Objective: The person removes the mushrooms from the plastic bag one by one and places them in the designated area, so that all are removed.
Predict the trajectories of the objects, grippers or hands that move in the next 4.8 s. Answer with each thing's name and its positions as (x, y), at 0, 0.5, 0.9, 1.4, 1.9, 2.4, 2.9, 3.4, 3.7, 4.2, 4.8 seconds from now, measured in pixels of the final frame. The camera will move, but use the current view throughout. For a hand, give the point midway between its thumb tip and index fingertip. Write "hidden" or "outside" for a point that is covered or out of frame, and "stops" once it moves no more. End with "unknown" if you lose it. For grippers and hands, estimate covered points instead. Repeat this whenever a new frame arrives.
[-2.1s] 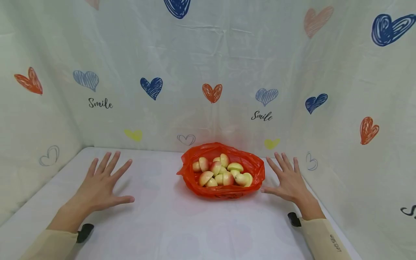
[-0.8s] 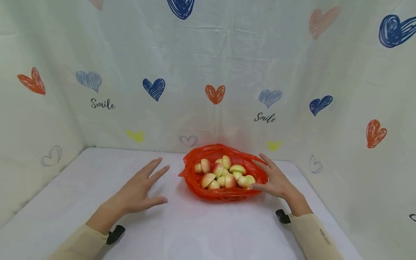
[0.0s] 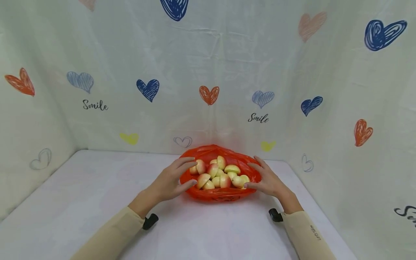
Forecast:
yellow and pink toy mushroom: (205, 181) (205, 181) (207, 181) (206, 180) (205, 180) (205, 180) (205, 180) (206, 177) (204, 172) (193, 165) (166, 158)
left hand: (194, 175) (210, 177) (209, 181) (206, 180) (206, 180) (206, 182) (207, 183) (208, 178) (206, 173) (193, 165) (166, 159)

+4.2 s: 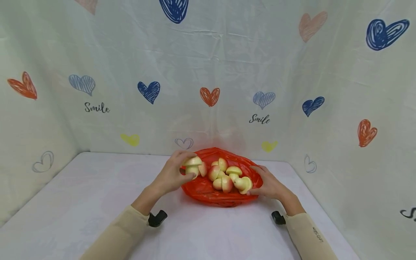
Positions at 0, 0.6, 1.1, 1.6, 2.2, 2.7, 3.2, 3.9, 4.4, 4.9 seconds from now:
yellow and pink toy mushroom: (193, 167) (166, 161) (162, 167) stops
left hand: (193, 167) (167, 161) (162, 168) (165, 169) (166, 169) (166, 169) (162, 169) (169, 171) (182, 177) (206, 182)

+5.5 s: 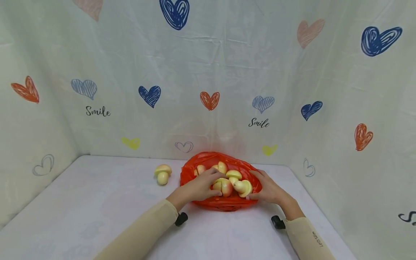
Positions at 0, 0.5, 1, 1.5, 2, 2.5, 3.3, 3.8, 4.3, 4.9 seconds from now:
yellow and pink toy mushroom: (223, 187) (226, 188) (227, 189) (228, 190) (227, 189) (227, 187) (225, 185) (209, 183) (191, 176) (169, 168)
left hand: (223, 188) (227, 191) (228, 191) (228, 191) (228, 191) (228, 187) (226, 185) (210, 184) (190, 177) (167, 167)

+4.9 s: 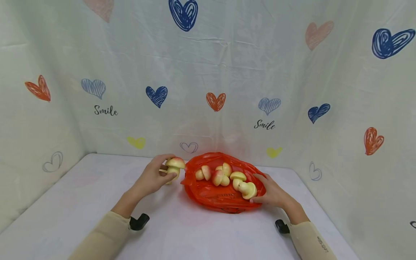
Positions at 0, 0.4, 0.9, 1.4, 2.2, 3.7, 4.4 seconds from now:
yellow and pink toy mushroom: (174, 168) (162, 163) (150, 166) (149, 170) stops
left hand: (173, 167) (160, 164) (148, 165) (147, 170) (148, 171) (149, 167) (186, 171)

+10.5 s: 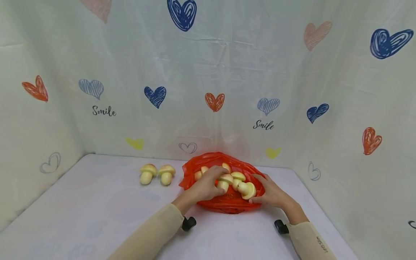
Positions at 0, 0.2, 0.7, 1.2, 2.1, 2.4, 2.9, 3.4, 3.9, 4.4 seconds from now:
yellow and pink toy mushroom: (225, 182) (222, 182) (204, 179) (179, 173) (139, 165) (132, 167) (130, 172) stops
left hand: (226, 183) (223, 183) (205, 182) (177, 175) (136, 166) (129, 168) stops

